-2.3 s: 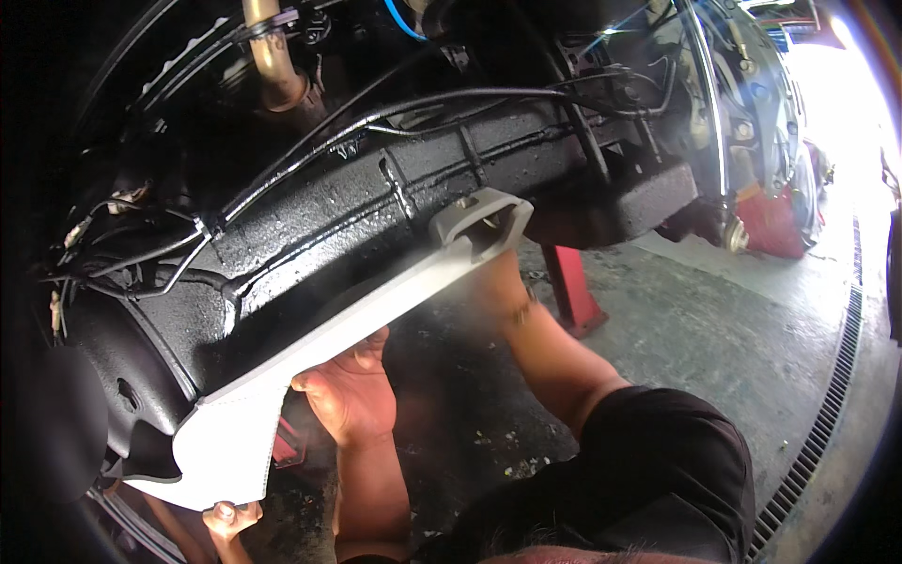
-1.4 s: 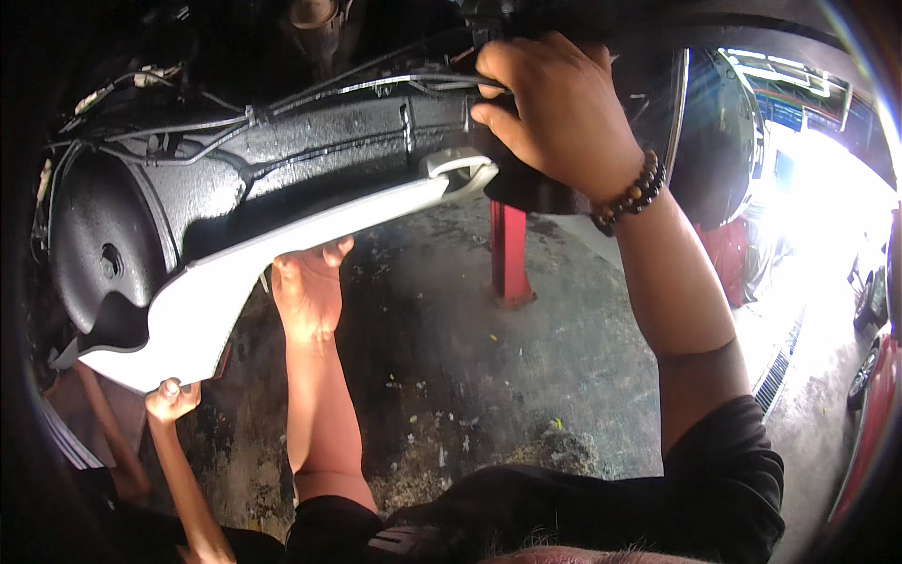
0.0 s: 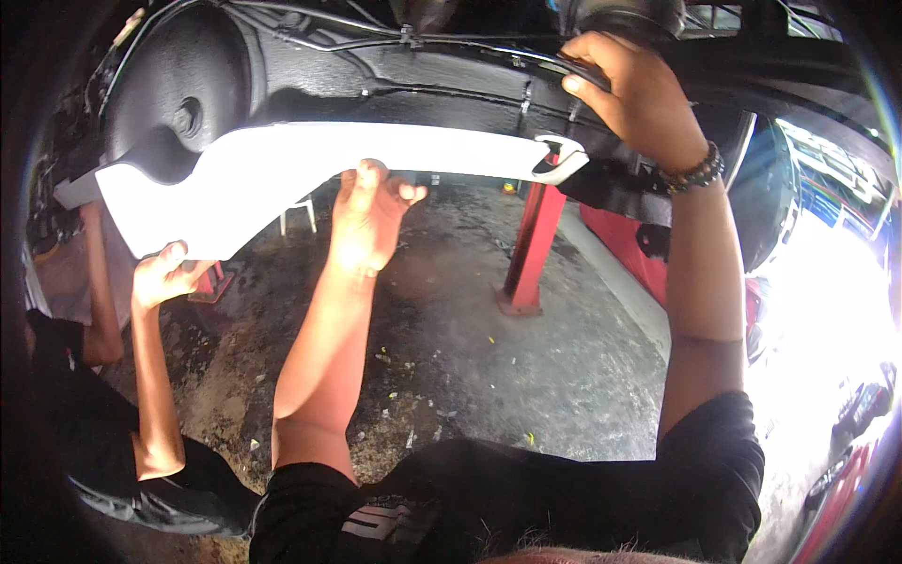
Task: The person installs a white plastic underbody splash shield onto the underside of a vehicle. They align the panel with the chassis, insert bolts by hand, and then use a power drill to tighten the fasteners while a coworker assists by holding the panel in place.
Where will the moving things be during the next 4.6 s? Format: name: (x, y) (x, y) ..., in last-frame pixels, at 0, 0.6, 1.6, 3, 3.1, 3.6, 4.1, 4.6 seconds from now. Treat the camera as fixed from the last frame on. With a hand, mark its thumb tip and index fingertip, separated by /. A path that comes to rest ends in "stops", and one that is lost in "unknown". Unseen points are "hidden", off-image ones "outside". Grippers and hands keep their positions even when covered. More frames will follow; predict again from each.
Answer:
white underbody splash shield: (303, 158) (302, 153) (330, 164) (290, 102) (294, 106) (301, 171) (344, 154) (332, 159)
left hand: (368, 169)/(384, 155) (366, 169)/(393, 149) (447, 202)/(459, 146) (468, 107)/(459, 89) (472, 104)/(463, 89) (483, 94)/(476, 84) (484, 88)/(476, 78) (493, 109)/(483, 97)

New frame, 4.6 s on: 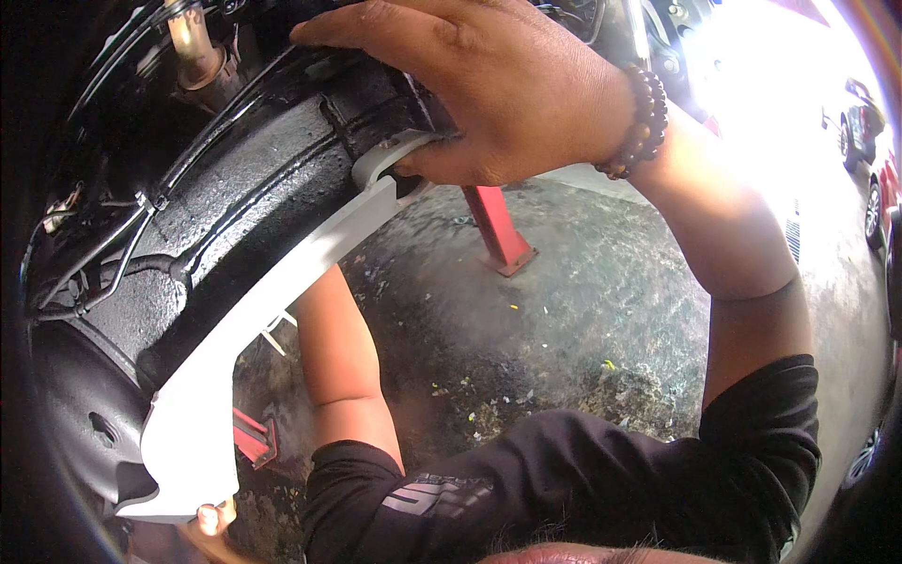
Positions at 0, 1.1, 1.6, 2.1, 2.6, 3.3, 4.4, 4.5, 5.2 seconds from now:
white underbody splash shield: (225, 343) (210, 355) (200, 381) (212, 371) (230, 356) (219, 355) (219, 333) (219, 334) (203, 365)
left hand: (336, 146)/(319, 142) (486, 337)/(471, 324) (234, 500)/(229, 478) (304, 554)/(295, 537) (349, 559)/(323, 542) (313, 298)/(312, 248) (299, 275)/(297, 232) (300, 273)/(297, 231) (302, 260)/(292, 228)
right hand: (414, 151)/(322, 12) (424, 96)/(326, 49) (392, 100)/(287, 55) unknown

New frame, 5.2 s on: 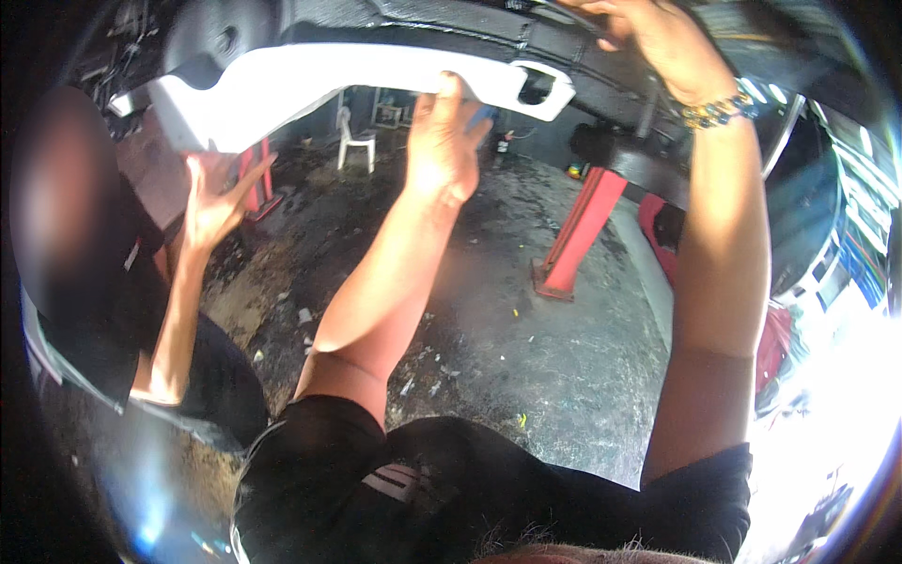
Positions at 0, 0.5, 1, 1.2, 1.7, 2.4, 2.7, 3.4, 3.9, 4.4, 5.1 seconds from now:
white underbody splash shield: (324, 73) (311, 72) (306, 75) (310, 71) (309, 72) (315, 67) (323, 64) (347, 64) (331, 65) (322, 66) (321, 66)
left hand: (443, 80)/(450, 72) (446, 78)/(449, 72) (451, 75)/(453, 69) (448, 76)/(457, 69) (446, 75)/(455, 67) (437, 72)/(450, 73) (431, 73)/(444, 69) (470, 96)/(502, 128) (488, 88)/(486, 104) (464, 86)/(508, 101) (477, 89)/(504, 99)
right hand: outside/(568, 11) outside/(564, 9) outside/(573, 5) (575, 45)/(565, 7) (548, 71)/(566, 4) outside/(604, 38) outside/(585, 22) outside/(580, 33) outside/(602, 34) outside/(567, 10) outside

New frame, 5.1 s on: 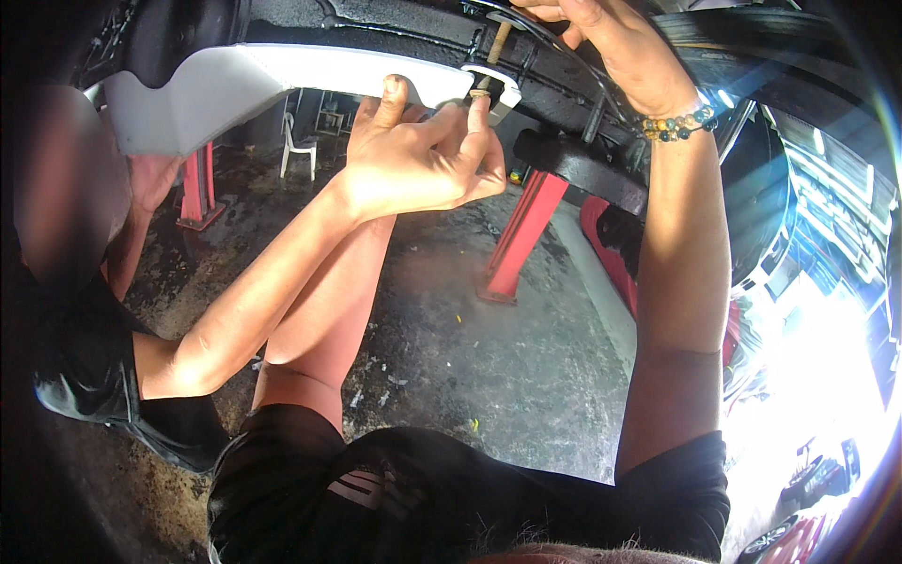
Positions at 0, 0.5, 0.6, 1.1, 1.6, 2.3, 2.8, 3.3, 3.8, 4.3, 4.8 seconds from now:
left hand: (427, 100)/(453, 110) (409, 112)/(426, 114) (433, 120)/(449, 117) (400, 96)/(423, 104) (402, 97)/(436, 109) (396, 100)/(447, 108) (408, 97)/(465, 106) (448, 130)/(469, 130) (449, 125)/(484, 115) (437, 147)/(473, 127) (447, 129)/(478, 112)
right hand: outside/(521, 9) outside/(522, 6) outside/(525, 6) outside/(523, 2) (539, 41)/(529, 5) (519, 83)/(534, 11) (485, 80)/outside (485, 48)/outside outside (600, 48)/(638, 29) (497, 169)/(474, 146)

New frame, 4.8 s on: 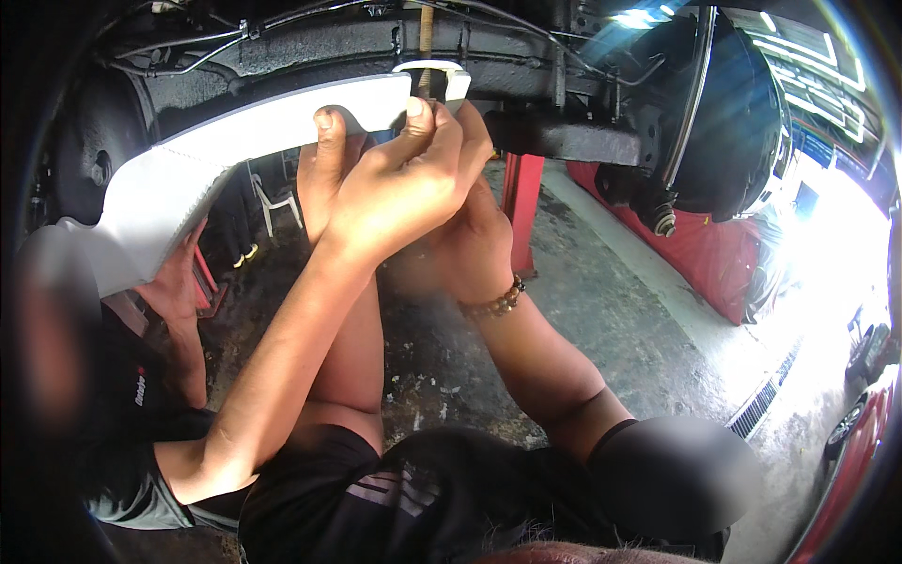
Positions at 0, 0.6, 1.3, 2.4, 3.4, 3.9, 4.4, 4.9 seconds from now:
white underbody splash shield: (218, 148) (230, 143) (210, 157) (219, 143) (209, 186) (204, 170) (221, 161) (217, 173)
left hand: (404, 145)/(429, 114) (389, 137)/(413, 125) (359, 111)/(420, 103) (420, 105)/(431, 97) (413, 113)/(421, 113) (412, 107)/(421, 108) (454, 119)/(432, 122) (462, 139)/(451, 133)
right hand: (471, 166)/(439, 150) (467, 169)/(447, 131) outside outside outside/(393, 3) (457, 19)/(413, 1) outside (464, 2)/outside

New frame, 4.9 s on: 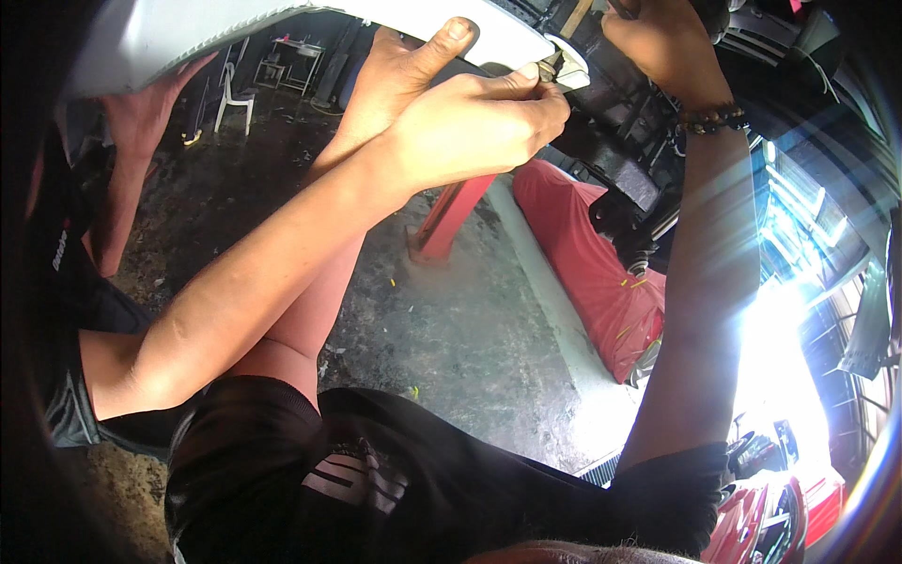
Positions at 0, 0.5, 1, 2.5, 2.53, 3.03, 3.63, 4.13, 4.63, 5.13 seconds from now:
white underbody splash shield: (268, 10) (282, 2) outside outside outside outside outside outside outside outside
left hand: (527, 116)/(519, 106) (530, 109)/(526, 99) (524, 115)/(512, 107) (531, 118)/(507, 97) (530, 118)/(506, 98) (525, 93)/(483, 86) (442, 25)/(506, 53) (435, 32)/(503, 66) (438, 39)/(515, 76) (448, 31)/(539, 75)
right hand: (611, 20)/outside (615, 22)/outside (613, 24)/outside (611, 16)/outside (610, 16)/outside (594, 17)/outside (598, 24)/outside (605, 27)/outside outside outside

